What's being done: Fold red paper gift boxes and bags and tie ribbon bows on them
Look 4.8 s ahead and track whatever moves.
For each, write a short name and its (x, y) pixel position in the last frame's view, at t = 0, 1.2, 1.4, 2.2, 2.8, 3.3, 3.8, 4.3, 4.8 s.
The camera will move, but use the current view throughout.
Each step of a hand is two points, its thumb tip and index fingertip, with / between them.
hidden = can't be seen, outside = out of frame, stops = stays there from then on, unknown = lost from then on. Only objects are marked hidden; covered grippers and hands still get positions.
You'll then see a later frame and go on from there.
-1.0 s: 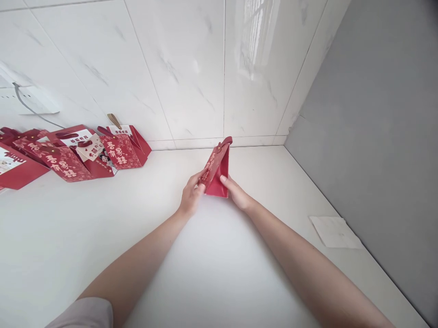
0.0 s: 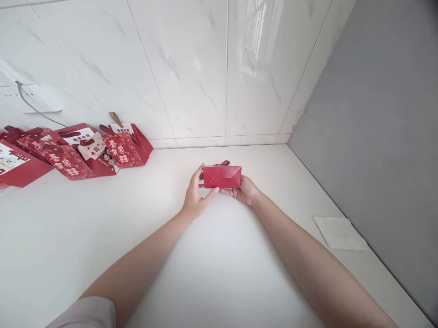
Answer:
red floral gift box with ribbon loop: (222, 176) (214, 177) (216, 176) (212, 178) (216, 176) (217, 181) (231, 192) (232, 194) (235, 198)
left hand: (218, 190)/(204, 165) (213, 184)/(197, 167) (208, 180)/(200, 167) (212, 183)/(210, 168) (201, 178)/(211, 177) (215, 187)/(210, 177) (221, 195)/(220, 183) (223, 197)/(214, 177) (234, 177)/(231, 183)
right hand: (230, 173)/(222, 173) (224, 174)/(215, 177) (226, 171)/(216, 174) (213, 191)/(214, 164) (225, 174)/(218, 170) (220, 177)/(222, 156) (233, 166)/(232, 167) (239, 171)/(237, 175) (240, 176)/(241, 182)

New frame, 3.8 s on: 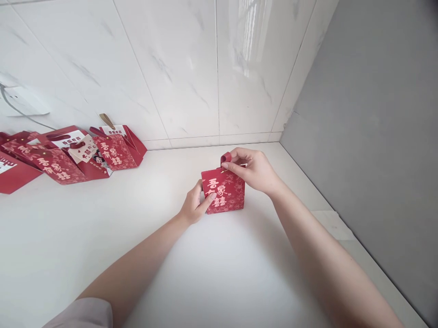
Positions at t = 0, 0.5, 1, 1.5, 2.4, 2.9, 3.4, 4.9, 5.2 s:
red floral gift box with ribbon loop: (224, 190) (225, 193) (227, 196) (227, 197) (225, 200) (226, 199) (220, 203) stops
left hand: (214, 195)/(213, 183) (216, 196)/(207, 177) (226, 176)/(223, 182) (228, 184)/(223, 183) (224, 176)/(213, 186) (223, 180)/(219, 187) (220, 175)/(219, 178) (221, 178)/(216, 183) (221, 177)/(216, 181)
right hand: (225, 165)/(224, 166) (230, 170)/(228, 174) (231, 175)/(233, 181) (225, 176)/(230, 184) (228, 182)/(226, 185) (228, 181)/(232, 187) (223, 178)/(224, 188) (225, 186)/(225, 190) (224, 185)/(223, 189)

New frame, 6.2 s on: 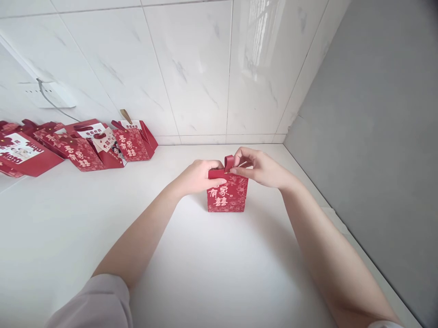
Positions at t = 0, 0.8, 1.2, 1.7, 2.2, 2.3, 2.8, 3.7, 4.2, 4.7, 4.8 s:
left hand: (225, 180)/(225, 178) (229, 175)/(226, 177) (230, 172)/(226, 177) (231, 172)/(225, 179) (230, 170)/(219, 180) (229, 168)/(215, 179) (229, 167)/(219, 177) (229, 167)/(215, 176) (229, 166)/(219, 177) stops
right hand: (234, 171)/(235, 170) (237, 168)/(230, 171) (238, 179)/(233, 173) (238, 176)/(237, 175) (236, 175)/(236, 176) (236, 173)/(235, 175) (239, 175)/(240, 177) (236, 172)/(245, 180) (239, 168)/(250, 181) (238, 166)/(250, 178) (236, 167)/(250, 178)

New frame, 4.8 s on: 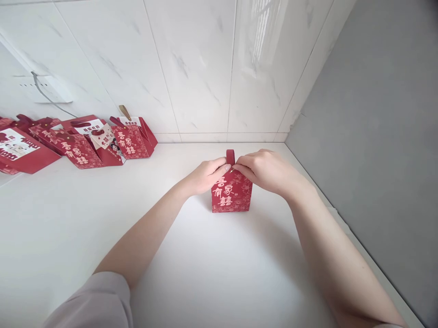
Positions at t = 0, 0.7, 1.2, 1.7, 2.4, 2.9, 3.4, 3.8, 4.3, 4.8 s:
red floral gift box with ribbon loop: (231, 190) (231, 190) (232, 190) (233, 191) (236, 190) (237, 191) (237, 191) (227, 178) (218, 165) (222, 167)
left hand: (232, 165)/(224, 176) (232, 165)/(222, 175) (234, 166)/(222, 176) (239, 177)/(233, 180) (240, 176)/(230, 182) (241, 177)/(239, 179) (238, 178)/(230, 183) (227, 167)/(225, 164) (204, 162)/(213, 161) (206, 164)/(217, 165)
right hand: (240, 165)/(254, 176) (236, 173)/(242, 175) (242, 177)/(249, 180) (242, 170)/(252, 181) (240, 168)/(245, 174) (243, 167)/(243, 173) (242, 171)/(244, 177) (237, 162)/(238, 159) (234, 168)/(229, 170) (236, 174)/(229, 169)

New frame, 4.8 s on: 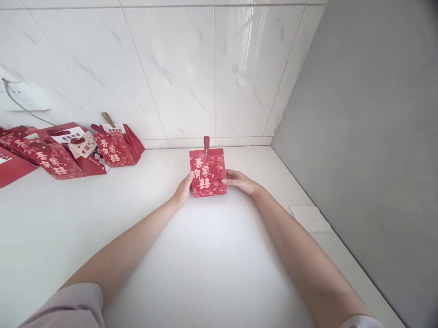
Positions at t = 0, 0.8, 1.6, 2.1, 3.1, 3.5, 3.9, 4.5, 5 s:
red floral gift box with ribbon loop: (208, 173) (209, 171) (210, 173) (211, 173) (212, 172) (212, 171) (212, 171) (211, 175) (206, 161)
left hand: (192, 171)/(204, 171) (195, 172)/(204, 170) (196, 173)/(205, 171) (197, 174)/(205, 172) (201, 177)/(206, 171) (201, 177)/(206, 171) (202, 177)/(206, 171) (207, 187)/(206, 169) (198, 178)/(196, 164)
right hand: (222, 180)/(216, 175) (226, 174)/(221, 172) (238, 169)/(244, 163) (224, 168)/(214, 170) (226, 174)/(219, 176) (226, 175)/(219, 175) (226, 175)/(219, 176) (225, 164)/(225, 176) (214, 172)/(212, 161)

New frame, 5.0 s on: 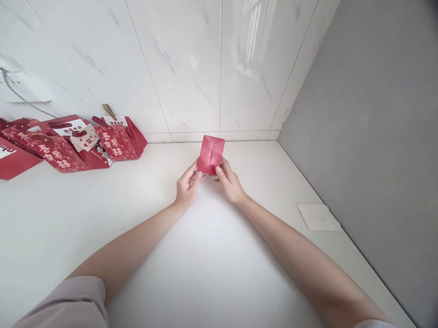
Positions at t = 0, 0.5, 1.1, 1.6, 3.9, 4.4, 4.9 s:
red floral gift box with ribbon loop: (211, 156) (212, 164) (212, 164) (212, 164) (203, 174) (212, 180) (215, 178)
left hand: (202, 173)/(200, 158) (208, 176)/(203, 163) (207, 176)/(204, 163) (207, 188)/(202, 175) unknown
right hand: (218, 167)/(216, 155) (216, 171)/(212, 172) (217, 171)/(215, 179) (215, 183)/(213, 175) (214, 175)/(213, 176) (206, 179)/(199, 170) (237, 159)/(225, 157)

